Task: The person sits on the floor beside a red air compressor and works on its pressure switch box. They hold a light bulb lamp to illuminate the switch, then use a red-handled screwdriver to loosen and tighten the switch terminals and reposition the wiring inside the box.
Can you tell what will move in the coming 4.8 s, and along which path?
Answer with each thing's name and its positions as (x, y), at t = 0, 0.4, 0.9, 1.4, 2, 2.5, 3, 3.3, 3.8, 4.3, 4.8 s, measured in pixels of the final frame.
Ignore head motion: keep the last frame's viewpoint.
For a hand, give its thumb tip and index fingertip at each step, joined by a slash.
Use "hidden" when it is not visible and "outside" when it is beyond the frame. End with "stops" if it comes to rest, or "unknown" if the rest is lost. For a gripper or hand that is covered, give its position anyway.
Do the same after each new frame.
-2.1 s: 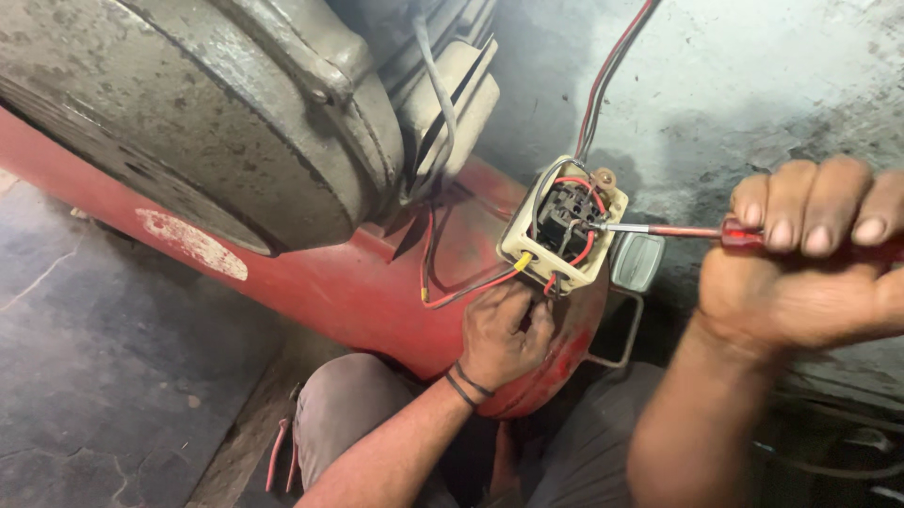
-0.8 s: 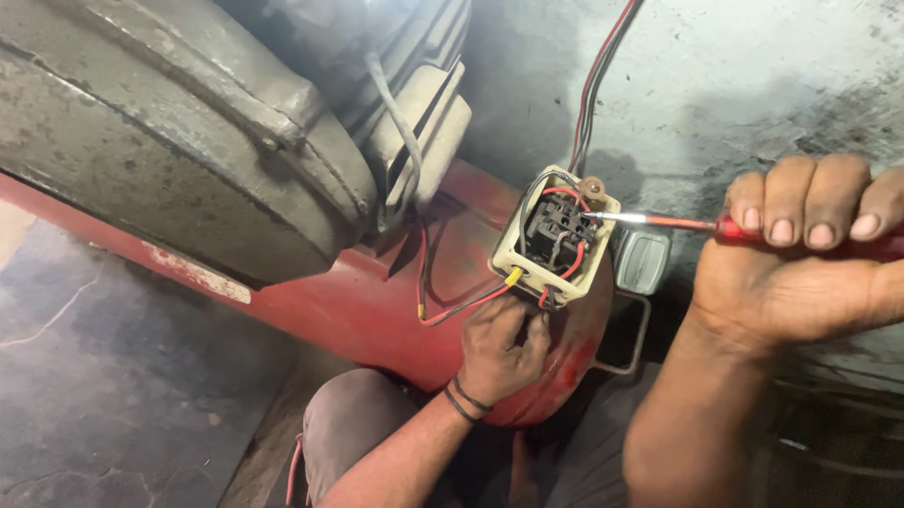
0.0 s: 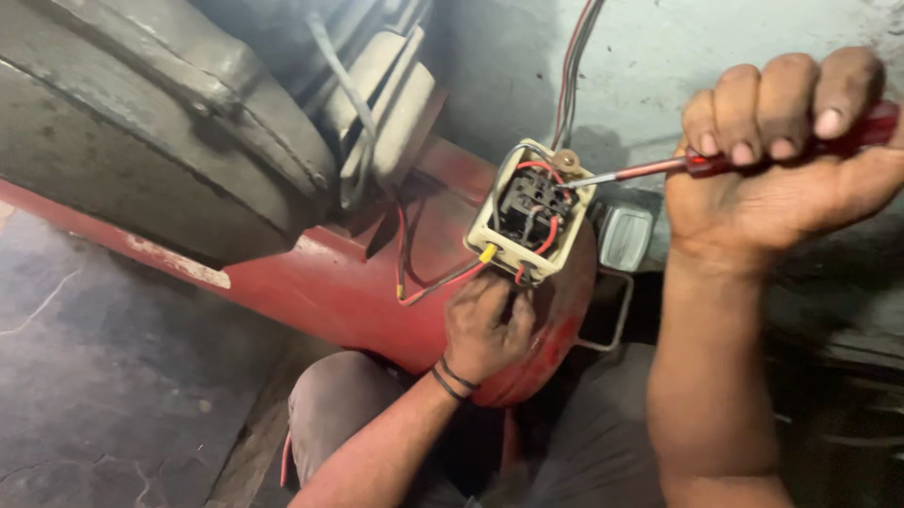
red-handled screwdriver: (713, 162) (700, 159) (701, 158) (698, 166) (697, 171) (694, 154) (705, 169) (702, 161) (680, 166) (671, 301) (640, 277)
left hand: (522, 296)/(519, 293) (521, 298)/(516, 297) (521, 297)/(517, 295) (519, 302)/(517, 300) (519, 302)/(517, 299) (515, 297)/(516, 293) (517, 301)/(514, 297) (517, 303)/(515, 299) (489, 300)/(485, 298) (488, 343)/(486, 347) (473, 365)/(473, 369)
right hand: outside/(820, 164) (901, 140)/(815, 161) outside/(832, 142) (853, 153)/(784, 163) (835, 153)/(773, 163) (831, 149)/(773, 157) (821, 143)/(765, 154) (819, 130)/(764, 143) (806, 111)/(755, 128) (697, 322)/(696, 295) (669, 303)/(662, 288)

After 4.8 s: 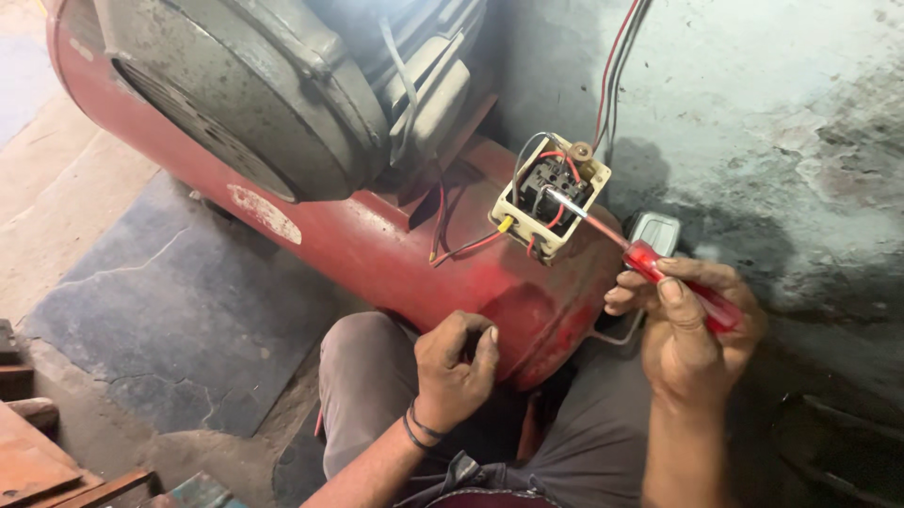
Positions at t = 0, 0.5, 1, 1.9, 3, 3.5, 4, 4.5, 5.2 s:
red-handled screwdriver: (646, 262) (580, 262) (569, 253) (585, 234) (776, 327) (745, 331) (707, 242) (694, 208) (709, 220)
left hand: (490, 329)/(489, 333) (397, 343)/(388, 349) (396, 453)/(407, 461) (357, 383)/(346, 374) unknown
right hand: (669, 288)/(666, 274) (567, 291)/(575, 284) (554, 289)/(551, 277) (586, 257)/(584, 226) (782, 365)/(809, 346) (778, 361)/(794, 339) (756, 256)/(820, 228) (731, 221)/(846, 206) (748, 214)/(847, 197)

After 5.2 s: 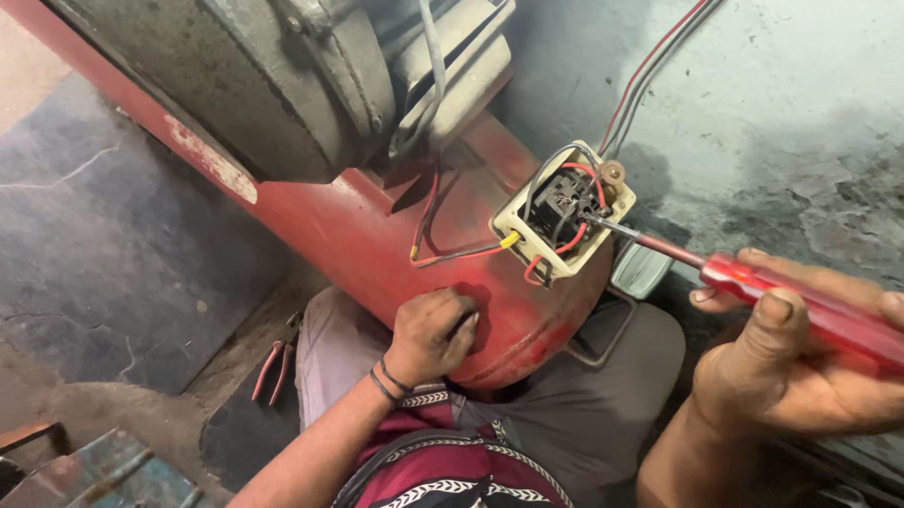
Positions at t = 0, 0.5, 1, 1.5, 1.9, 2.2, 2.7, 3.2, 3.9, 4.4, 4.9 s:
red-handled screwdriver: (734, 278) (732, 286) (733, 264) (734, 268) (729, 263) (736, 261) (693, 263) (740, 339) (709, 337) (609, 253) (612, 294)
short black wire with bare copper end: (558, 233) (558, 233) (558, 233) (558, 233) (558, 233) (558, 233) (558, 233) (558, 233) (556, 227) (554, 223) (563, 251)
left hand: (472, 317)/(474, 308) (473, 321)/(475, 311) (472, 320)/(477, 309) (471, 320)/(474, 310) (472, 321)/(476, 309) (472, 324)/(476, 311) (471, 326)/(475, 311) (517, 278)/(512, 266) (556, 216)/(543, 215) (548, 217)/(538, 218) (554, 239)/(549, 231)
right hand: (788, 288)/(889, 287) (799, 321)/(850, 304) outside/(836, 316) outside/(863, 307) outside/(857, 293) outside/(838, 318) outside/(823, 307) outside/(842, 414) (793, 365)/(751, 334) (574, 222)/(584, 197) (581, 246)/(597, 232)

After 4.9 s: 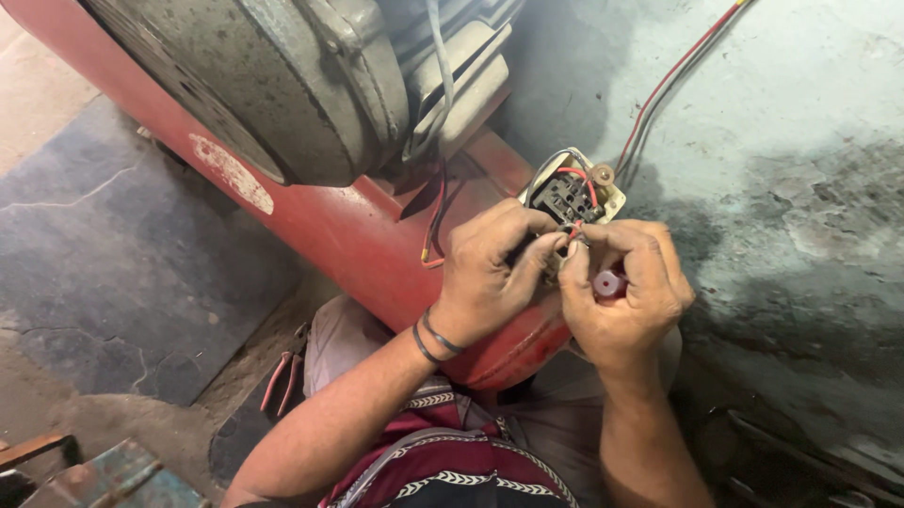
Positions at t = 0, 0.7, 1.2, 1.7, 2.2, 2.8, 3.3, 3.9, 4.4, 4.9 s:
red-handled screwdriver: (607, 285) (631, 301) (628, 343) (590, 348) (594, 336) (595, 359) (585, 351) (595, 367) (580, 373) (575, 385)
short black wire with bare copper end: (561, 247) (574, 257) (584, 290) (588, 284) (588, 280) (571, 278) (568, 277) (584, 309) (582, 303) (580, 312)
left hand: (552, 237)/(547, 229) (569, 255)/(563, 243) (582, 312)/(600, 281) (582, 310)/(601, 275) (591, 318)/(602, 280) (578, 325)/(590, 298) (569, 337)/(587, 304) (568, 327)/(584, 305) (572, 331)/(584, 313) (563, 327)/(577, 312)
right hand: (577, 242)/(591, 228) (589, 267)/(610, 263) (590, 302)/(611, 299) (604, 304)/(598, 288) (600, 305)/(599, 290) (596, 319)/(598, 317) (594, 319)/(602, 319) (600, 336)/(594, 311) (604, 314)/(592, 304) (606, 321)/(588, 315)

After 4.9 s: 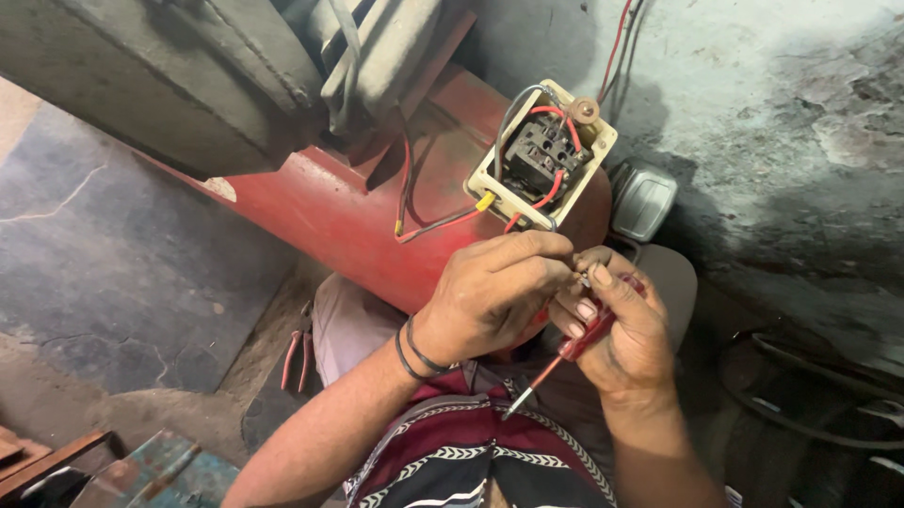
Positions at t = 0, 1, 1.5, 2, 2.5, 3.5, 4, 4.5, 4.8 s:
red-handled screwdriver: (576, 346) (578, 305) (564, 325) (568, 320) (593, 337) (579, 353) (692, 379) hidden hidden
short black wire with bare copper end: (573, 268) (556, 225) (552, 225) (552, 224) (553, 224) (545, 243) (542, 251) hidden hidden
left hand: (554, 289)/(565, 273) (570, 291)/(584, 262) (573, 296)/(582, 268) (570, 293)/(581, 263) (570, 293)/(585, 260) (576, 282)/(580, 254) (513, 282)/(505, 269) (527, 280)/(537, 264) (556, 327)/(556, 296)
right hand: (606, 273)/(585, 268) (581, 274)/(599, 272) (576, 274)/(596, 270) (580, 279)/(589, 269) (607, 284)/(609, 270) (614, 309)/(620, 312) (704, 341)/(706, 343) (575, 374)/(585, 377) (619, 338)/(628, 331)

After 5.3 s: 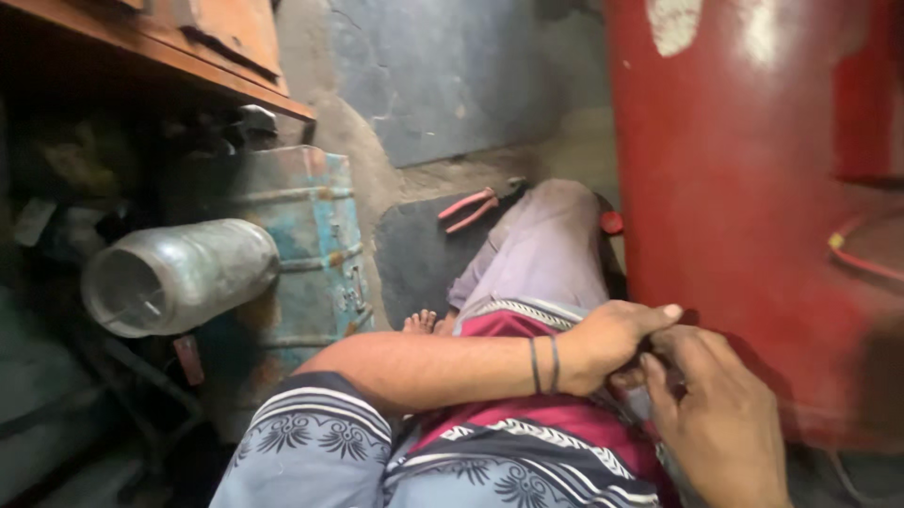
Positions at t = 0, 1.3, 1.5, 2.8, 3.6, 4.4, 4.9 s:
left hand: (679, 307)/(679, 350) (460, 163)/(458, 160) (532, 195)/(529, 191) outside outside outside outside
right hand: (651, 367)/(661, 346) (785, 481)/(783, 489) outside outside outside outside outside

